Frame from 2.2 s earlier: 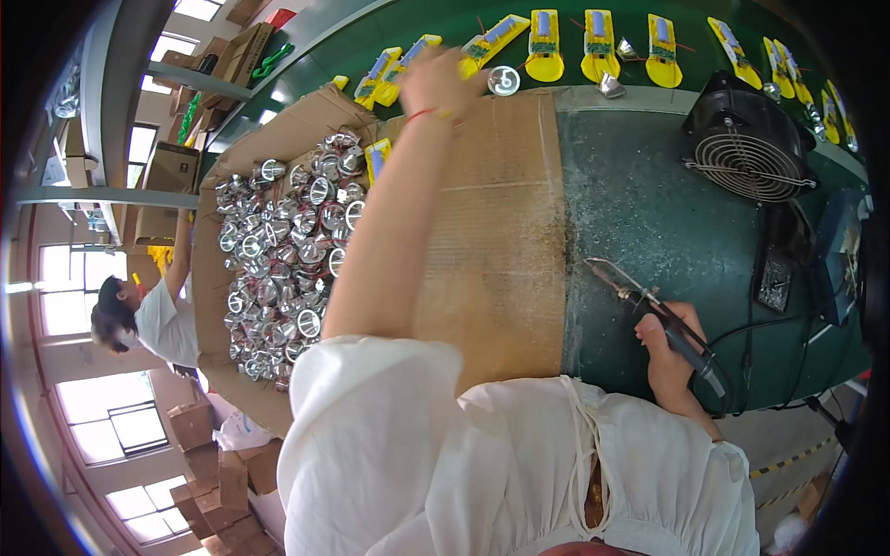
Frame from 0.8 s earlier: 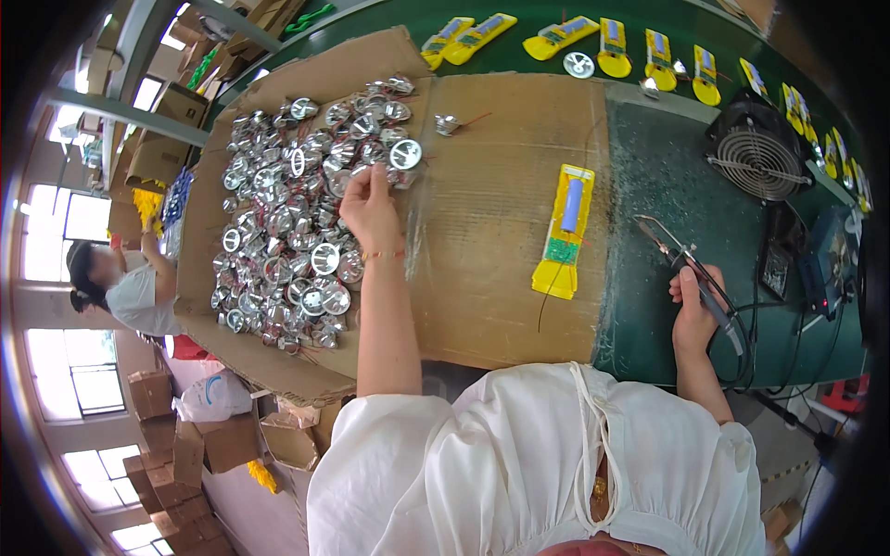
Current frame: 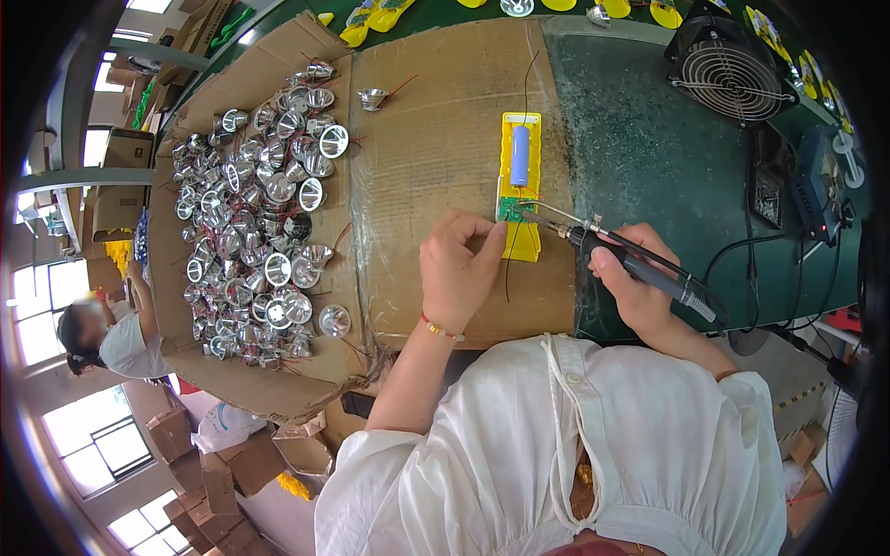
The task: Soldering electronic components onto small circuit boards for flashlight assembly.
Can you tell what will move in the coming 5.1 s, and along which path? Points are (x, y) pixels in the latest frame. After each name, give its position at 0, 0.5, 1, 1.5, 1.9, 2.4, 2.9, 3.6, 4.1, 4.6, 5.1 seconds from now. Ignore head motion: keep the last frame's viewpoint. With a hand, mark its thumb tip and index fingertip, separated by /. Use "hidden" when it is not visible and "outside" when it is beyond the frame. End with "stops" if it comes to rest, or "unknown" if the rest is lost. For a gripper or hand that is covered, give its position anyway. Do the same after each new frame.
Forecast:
soldering iron with solder feeder: (637, 264) (644, 261) (649, 267) (639, 270) (661, 270) (688, 259) (677, 249) (675, 237) (688, 227) (689, 213) (691, 217)
yellow flashlight housing with battery and board: (520, 186) (520, 186) (520, 186) (520, 186) (520, 186) (522, 182) outside outside stops
yellow flashlight housing with battery and board: outside outside outside outside outside outside outside (496, 67) (479, 156) stops
silver reflector with wires: hidden hidden hidden hidden hidden (499, 274) (453, 14) outside stops
left hand: (499, 226)/(492, 233) (500, 224)/(494, 234) (495, 225)/(490, 233) (511, 230)/(501, 229) (511, 226)/(502, 228) (490, 225)/(486, 228) outside/(450, 7) (510, 88)/(499, 46) unknown
right hand: (594, 252)/(603, 246) (609, 246)/(611, 238) (612, 255)/(617, 249) (601, 258)/(610, 253) (624, 252)/(628, 244) (654, 236)/(659, 229) (647, 235)/(654, 231) (643, 220)/(649, 220) (661, 205)/(663, 206) (664, 196)/(665, 200) (666, 195)/(667, 199)

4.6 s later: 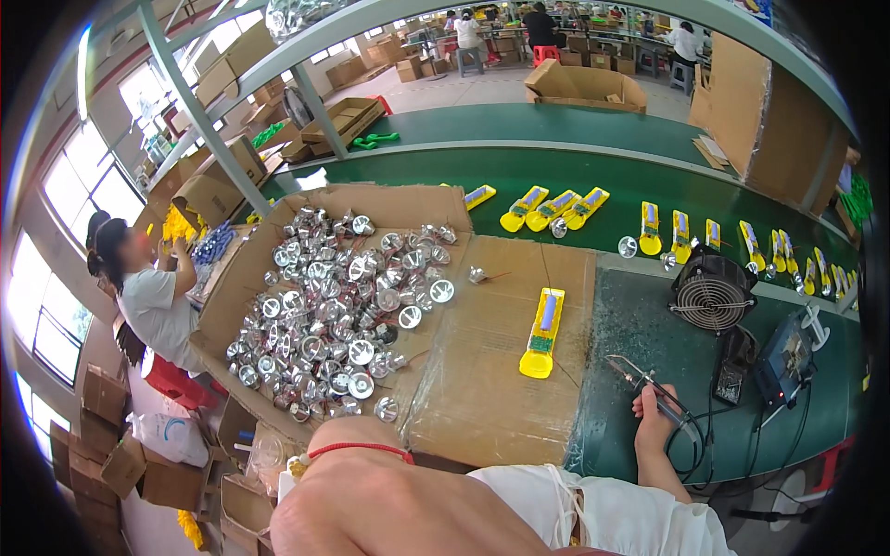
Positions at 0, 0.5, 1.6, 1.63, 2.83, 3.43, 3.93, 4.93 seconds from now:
soldering iron with solder feeder: (663, 399) (665, 401) (665, 405) (665, 406) (663, 411) (652, 417) (616, 426) (627, 429)
right hand: (647, 387)/(648, 390) (648, 386)/(649, 390) (648, 389)/(649, 392) (649, 389)/(649, 392) (647, 395)/(648, 396) (626, 408)/(634, 402) (587, 413)/(596, 409) (601, 417)/(609, 413)

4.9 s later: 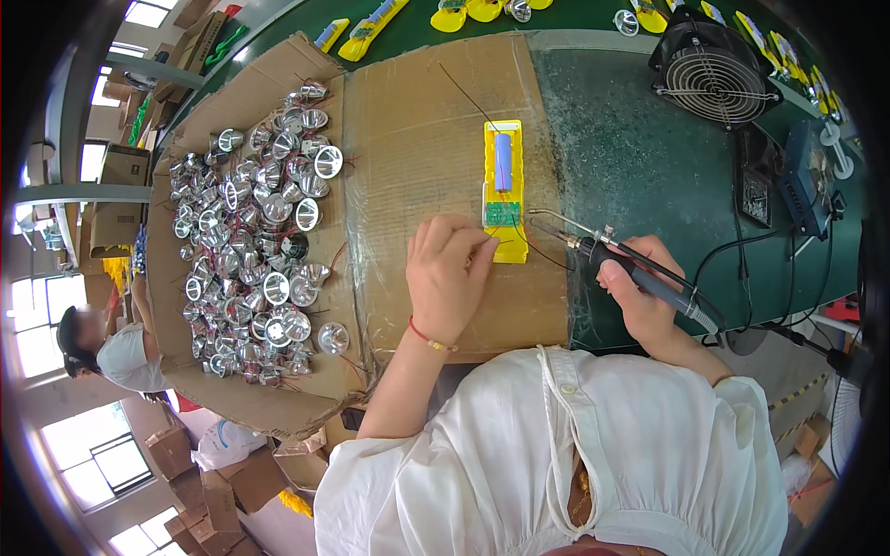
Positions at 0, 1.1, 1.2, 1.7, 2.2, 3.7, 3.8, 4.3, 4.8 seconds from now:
soldering iron with solder feeder: (642, 278) (628, 270) (636, 271) (664, 267) (674, 258) (668, 257) (666, 254) (681, 243) (641, 269)
yellow flashlight housing with battery and board: outside outside outside outside outside outside outside (505, 176) (508, 176)
yellow flashlight housing with battery and board: (503, 192) (503, 192) (503, 192) (520, 173) (606, 21) outside stops
silver reflector with wires: (519, 10) (519, 10) (519, 10) (519, 10) (519, 10) (559, 10) (545, 18) (494, 265) (492, 270)
silver reflector with wires: hidden hidden hidden (451, 258) (558, 86) (615, 11) stops
left hand: (490, 248)/(484, 238) (487, 228)/(477, 233) (487, 230)/(478, 234) (475, 232)/(466, 233) (562, 55)/(550, 58) outside (526, 4)/(521, 7) (483, 248)/(477, 244) (493, 230)/(487, 228)
right hand: (603, 266)/(611, 256) (586, 257)/(596, 250) (592, 257)/(603, 249) (627, 249)/(635, 244) (635, 241)/(642, 237) (633, 241)/(641, 236) (634, 238)/(641, 232) (647, 225)/(654, 220) (592, 255)/(601, 243)

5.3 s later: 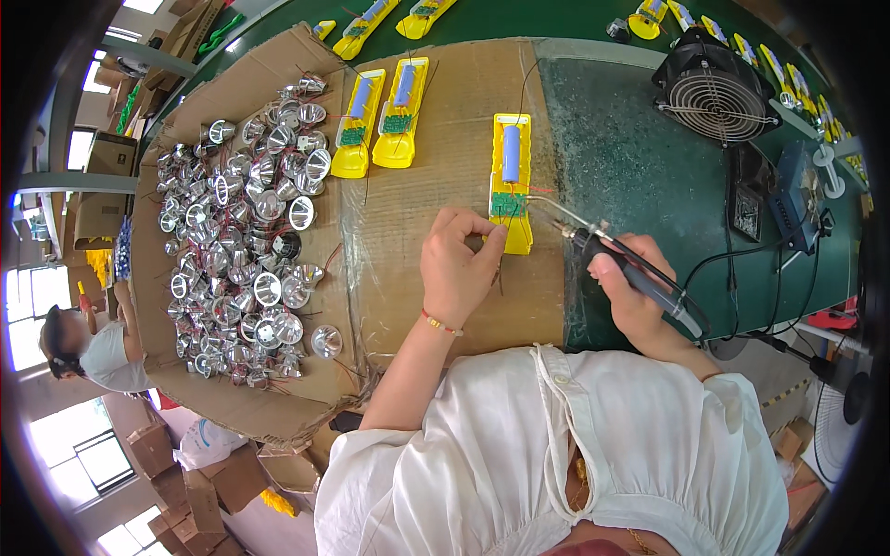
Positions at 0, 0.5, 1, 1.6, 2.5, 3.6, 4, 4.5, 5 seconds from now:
soldering iron with solder feeder: (637, 277) (661, 279) (659, 268) (675, 257) (673, 266) (634, 291) (638, 292) (650, 292) (649, 291)
yellow flashlight housing with battery and board: (400, 113) (400, 113) (400, 113) (514, 204) stops
silver reflector with wires: (495, 277) (504, 266) (547, 29) stops
left hand: (499, 231)/(491, 232) (490, 227)/(488, 232) (496, 22)/(478, 16) (525, 184)/(495, 144) (340, 237)/(334, 243) (498, 249)/(491, 251) (501, 246)/(494, 248) (501, 244)/(492, 248) (503, 265)/(499, 260)
right hand: (597, 260)/(605, 249) (627, 259)/(634, 253) (626, 250)/(631, 245) (646, 233)/(646, 228) (640, 241)/(641, 237) (596, 280)/(606, 270) (592, 277)/(601, 267) (606, 276)/(615, 267) (608, 275)/(617, 266)

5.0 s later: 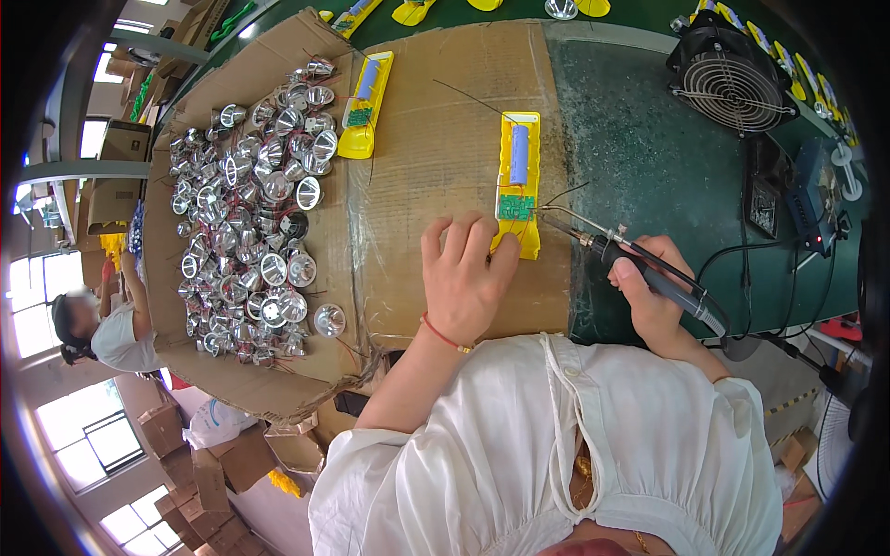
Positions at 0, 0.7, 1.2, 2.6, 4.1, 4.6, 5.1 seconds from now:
soldering iron with solder feeder: (659, 281) (640, 270) (654, 276) (684, 249) (674, 278) (641, 274) (640, 270)
yellow flashlight housing with battery and board: hidden hidden hidden outside (522, 184) stops
silver reflector with wires: (307, 193) (307, 193) (307, 193) (307, 193) hidden (487, 270) (490, 272)
left hand: (509, 248)/(504, 243) (500, 225)/(493, 227) (500, 225)/(494, 230) (530, 20)/outside (463, 200)/(444, 193) (496, 223)/(490, 226) (497, 224)/(490, 231)
right hand: (617, 263)/(626, 253) (595, 255)/(605, 245) (607, 256)/(616, 247) (655, 231)/(662, 229) (642, 261)/(650, 252) (596, 258)/(605, 251) (595, 250)/(603, 247)

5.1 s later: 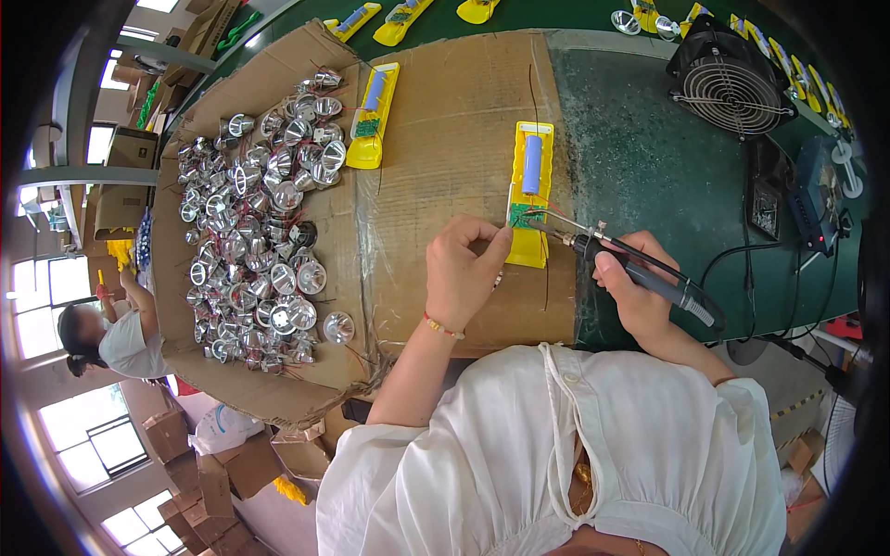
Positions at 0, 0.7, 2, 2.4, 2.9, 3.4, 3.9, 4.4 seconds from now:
soldering iron with solder feeder: (644, 275) (651, 283) (696, 265) (682, 258) (684, 255) (692, 246) (674, 269) (631, 254)
yellow flashlight housing with battery and board: (530, 193) (530, 193) (537, 178) outside stops
yellow flashlight housing with battery and board: (478, 10) (478, 10) (478, 10) (478, 10) (512, 45) (505, 170) stops
silver reflector with wires: (496, 279) (498, 277) (511, 281) (579, 25) stops
left hand: (503, 233)/(497, 240) (500, 228)/(495, 233) (505, 219)/(503, 226) (546, 5)/outside (512, 110)/(483, 63) (301, 149)/(278, 142) (290, 190)/(301, 190) (489, 206)/(481, 207)
right hand: (599, 256)/(607, 253) (610, 269)/(619, 262) (660, 246)/(667, 240) (646, 240)/(654, 236) (651, 237)/(658, 232) (661, 221)/(664, 218) (632, 245)/(640, 235) (582, 238)/(593, 227)

